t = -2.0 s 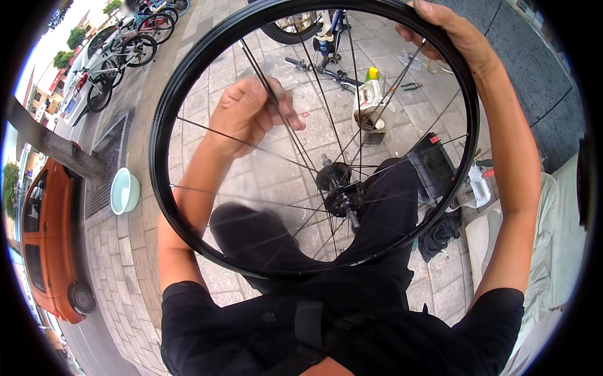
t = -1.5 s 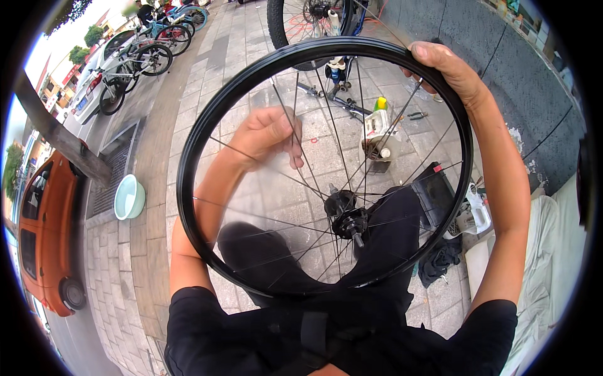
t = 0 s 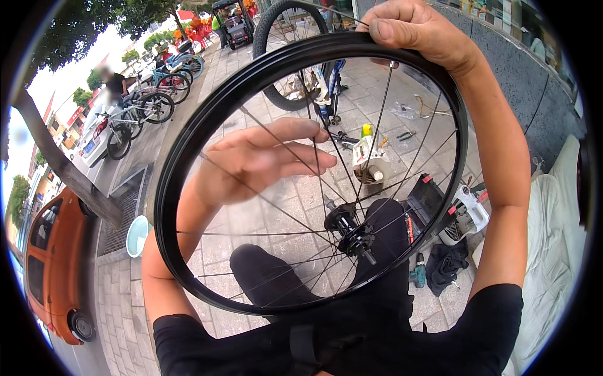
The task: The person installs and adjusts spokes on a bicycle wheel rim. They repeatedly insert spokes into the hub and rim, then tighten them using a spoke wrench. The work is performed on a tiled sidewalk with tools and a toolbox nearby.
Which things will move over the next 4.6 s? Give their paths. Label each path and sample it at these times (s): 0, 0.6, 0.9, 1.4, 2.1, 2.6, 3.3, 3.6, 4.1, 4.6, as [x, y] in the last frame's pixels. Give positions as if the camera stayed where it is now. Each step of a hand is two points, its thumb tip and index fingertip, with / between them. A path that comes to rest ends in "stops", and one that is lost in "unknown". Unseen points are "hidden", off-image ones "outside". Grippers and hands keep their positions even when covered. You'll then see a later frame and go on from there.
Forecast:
black spoked bicycle wheel: [330, 197] [333, 206] [328, 206] [316, 211] [307, 213] [306, 211] [309, 205] [310, 207] [313, 213] [308, 210]
long silver spoke: [330, 11] [247, 41] [237, 48] [230, 50] [267, 59] [267, 55] [268, 50] hidden hidden hidden
left hand: [269, 148]/[317, 133] [282, 122]/[309, 127] [241, 137]/[285, 149] [244, 151]/[276, 171] [252, 231]/[260, 216] [257, 246]/[267, 240] [246, 217]/[284, 201] [211, 201]/[272, 192] [255, 183]/[277, 197] [263, 197]/[269, 186]
right hand: [366, 35]/[360, 46] [314, 56]/[323, 70] [306, 63]/[318, 74] [302, 66]/[306, 74] [301, 63]/[303, 73] [291, 67]/[298, 73] [300, 67]/[301, 74] [297, 69]/[302, 78] [291, 63]/[297, 68] [295, 67]/[301, 74]

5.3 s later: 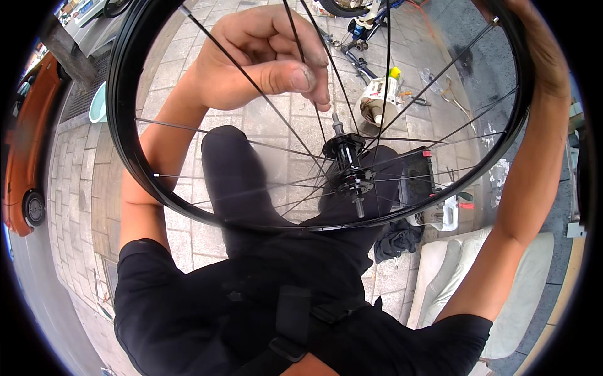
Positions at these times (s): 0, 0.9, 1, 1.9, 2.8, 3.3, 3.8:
black spoked bicycle wheel: [334, 127] [337, 113] [332, 118] [363, 115] [367, 108] [357, 105] [365, 109]
left hand: [302, 82]/[318, 65] [298, 65]/[292, 18] [283, 60]/[294, 17] [409, 15]/[425, 28] outside outside outside

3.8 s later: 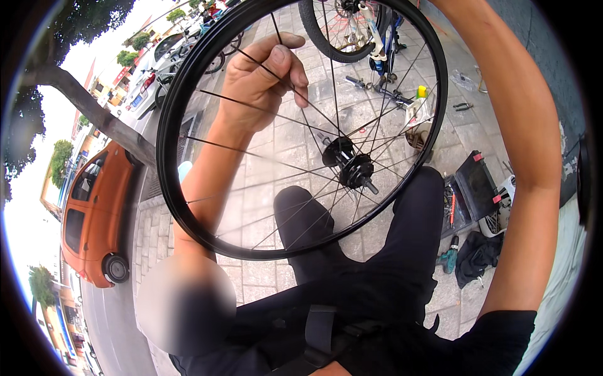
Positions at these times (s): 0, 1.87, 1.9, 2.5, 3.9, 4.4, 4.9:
black spoked bicycle wheel: [328, 143] [363, 184] [362, 185] [369, 172] [380, 157] stops
long silver spoke: hidden [335, 113] [339, 110] [461, 202] [461, 210] stops
left hand: [278, 48]/[300, 39] [358, 165]/[362, 162] [357, 167]/[361, 163] [353, 157]/[351, 156] [369, 138]/[360, 142] [366, 140]/[358, 142] [370, 139]/[360, 138]
right hand: outside [369, 127]/[366, 127] [370, 127]/[367, 127] [462, 215]/[460, 213] [455, 218]/[456, 226] [456, 222]/[456, 231] [456, 223]/[458, 231]

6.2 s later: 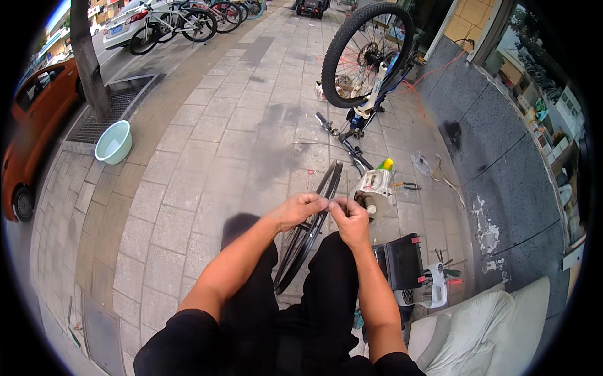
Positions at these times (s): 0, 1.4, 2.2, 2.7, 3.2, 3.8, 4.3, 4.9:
long silver spoke: hidden [380, 189] [380, 190] [375, 189] [373, 192] [377, 190] [351, 177] [343, 166]
left hand: [325, 201]/[329, 209] [321, 199]/[324, 205] [322, 204]/[325, 202] [309, 203]/[313, 199] [309, 206]/[312, 202] [310, 206]/[312, 203] [305, 201]/[310, 200] [302, 196]/[306, 197]
right hand: [330, 205]/[330, 202] [361, 191]/[355, 191] [353, 192]/[351, 191] [351, 192]/[344, 192] [346, 200]/[339, 197] [340, 199]/[343, 198] [337, 194]/[336, 192] [329, 189]/[331, 187]

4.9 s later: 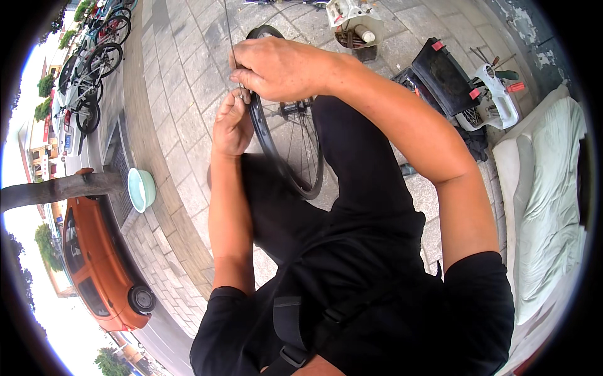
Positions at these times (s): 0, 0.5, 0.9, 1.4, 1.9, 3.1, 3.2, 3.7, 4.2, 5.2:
black spoked bicycle wheel: [287, 111] [280, 112] [276, 114] [273, 121] [272, 129] [270, 135] [265, 131] [249, 123] [250, 120] [257, 113]
long silver spoke: [231, 39] [261, 25] [272, 30] [276, 35] [275, 45] [237, 37] [234, 34] [244, 33] [239, 36] [262, 12]
left hand: [238, 100]/[246, 95] [250, 98]/[250, 92] [227, 112]/[229, 94] [216, 138]/[225, 122] [219, 137]/[231, 123] [267, 145]/[257, 118] [273, 136]/[263, 119] [295, 128]/[276, 115] [298, 127]/[277, 114] [263, 77]/[270, 68]
right hand: [238, 77]/[246, 69] [247, 73]/[259, 71] [251, 57]/[263, 59] [255, 60]/[263, 64] [256, 63]/[264, 68] [226, 90]/[237, 83] [223, 88]/[234, 81] [237, 86]/[247, 81] [240, 92]/[247, 85] [252, 62]/[261, 57]

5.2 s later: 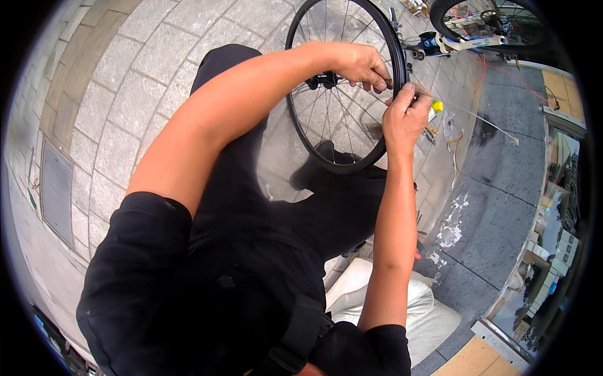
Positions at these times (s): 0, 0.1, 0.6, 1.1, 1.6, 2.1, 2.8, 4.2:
black spoked bicycle wheel: [339, 83] [340, 82] [342, 84] [338, 83] [338, 80] [337, 78] [335, 77] [336, 71]
long silver spoke: [460, 109] [461, 109] [461, 119] [461, 111] [461, 106] [461, 98] [462, 78] [463, 79]
left hand: [385, 89]/[387, 87] [388, 87]/[387, 86] [386, 84]/[391, 88] [381, 86]/[384, 88] [381, 81]/[382, 83] [381, 76]/[382, 79] [380, 74]/[382, 75] [387, 78]/[389, 78]
right hand: [408, 85]/[409, 89] [409, 85]/[409, 89] [412, 92]/[412, 95] [407, 85]/[407, 88] [405, 81]/[406, 84] [405, 76]/[405, 79] [406, 67]/[404, 73] [406, 71]/[405, 76]

